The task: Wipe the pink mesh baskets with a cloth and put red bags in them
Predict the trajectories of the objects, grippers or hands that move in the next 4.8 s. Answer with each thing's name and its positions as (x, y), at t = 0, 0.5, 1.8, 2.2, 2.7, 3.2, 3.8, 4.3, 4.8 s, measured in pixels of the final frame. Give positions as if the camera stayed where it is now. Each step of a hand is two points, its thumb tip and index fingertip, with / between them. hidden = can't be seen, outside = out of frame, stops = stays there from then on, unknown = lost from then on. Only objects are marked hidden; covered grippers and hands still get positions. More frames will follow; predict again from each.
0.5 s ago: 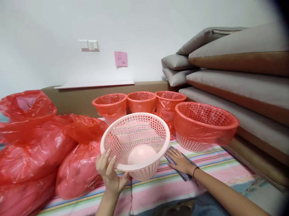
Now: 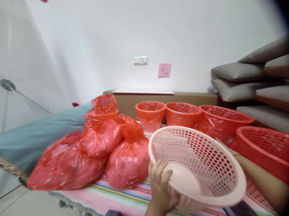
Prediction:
pink mesh basket: (195, 168) (193, 165) outside stops
red plastic bag: (225, 142) (217, 134) hidden hidden hidden hidden (210, 178) (200, 190) outside
left hand: (177, 188)/(173, 172) (173, 183)/(173, 172) (248, 123)/(182, 89) (189, 118)/(168, 111) (163, 106)/(148, 101) (163, 107)/(161, 95) (157, 192)/(158, 206) outside (238, 198)/(235, 198)

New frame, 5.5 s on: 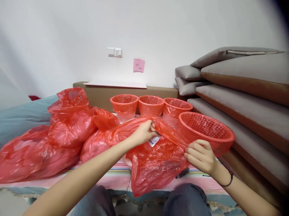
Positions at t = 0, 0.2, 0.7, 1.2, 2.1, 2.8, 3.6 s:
red plastic bag: (153, 156) (150, 163) (144, 163) (144, 150) (144, 147) (141, 148) (133, 130)
small white wrapper: (154, 141) (148, 136) (138, 134) (105, 121) (77, 173) hidden hidden
left hand: (157, 135)/(154, 130) (153, 134)/(150, 126) (143, 134)/(140, 126) (107, 118)/(107, 117) (76, 168)/(74, 171) (84, 162)/(90, 156) (112, 109)/(115, 108)
right hand: (186, 154)/(185, 158) (183, 150)/(185, 156) (174, 147)/(177, 153) (172, 142)/(175, 148) (166, 133)/(165, 140) (165, 132)/(163, 139) (157, 134)/(152, 136)

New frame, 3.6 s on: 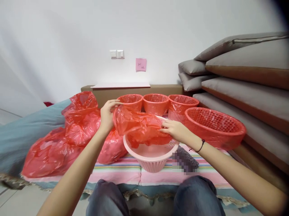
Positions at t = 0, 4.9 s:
pink mesh basket: (151, 153) (169, 168)
red plastic bag: (141, 127) (150, 164)
left hand: (121, 108)/(123, 107) (164, 125)/(161, 126)
right hand: (165, 130)/(160, 132) (141, 147)/(144, 142)

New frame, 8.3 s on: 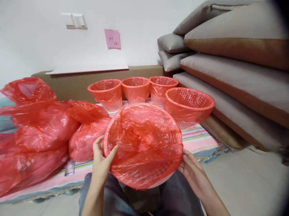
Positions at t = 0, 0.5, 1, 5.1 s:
pink mesh basket: (144, 146) (142, 143) (144, 142) (145, 157)
red plastic bag: (144, 146) (142, 143) (144, 142) (145, 157)
left hand: (118, 144)/(105, 136) (113, 141)/(106, 136) (117, 144)/(111, 135) (150, 157)/(157, 136)

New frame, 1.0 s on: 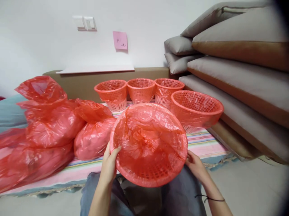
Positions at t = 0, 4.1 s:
pink mesh basket: (149, 145) (148, 160)
red plastic bag: (149, 145) (148, 160)
left hand: (122, 144)/(116, 135) (153, 160)/(161, 139)

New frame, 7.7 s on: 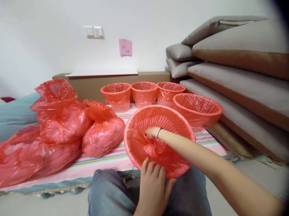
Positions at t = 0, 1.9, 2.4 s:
pink mesh basket: (159, 142) (164, 155) (165, 158)
red plastic bag: (157, 143) (163, 155) (164, 158)
left hand: (174, 177)/(168, 174) (139, 129)/(136, 130) unknown
right hand: (140, 132)/(144, 133) (142, 150)/(140, 141) (141, 151)/(138, 141)

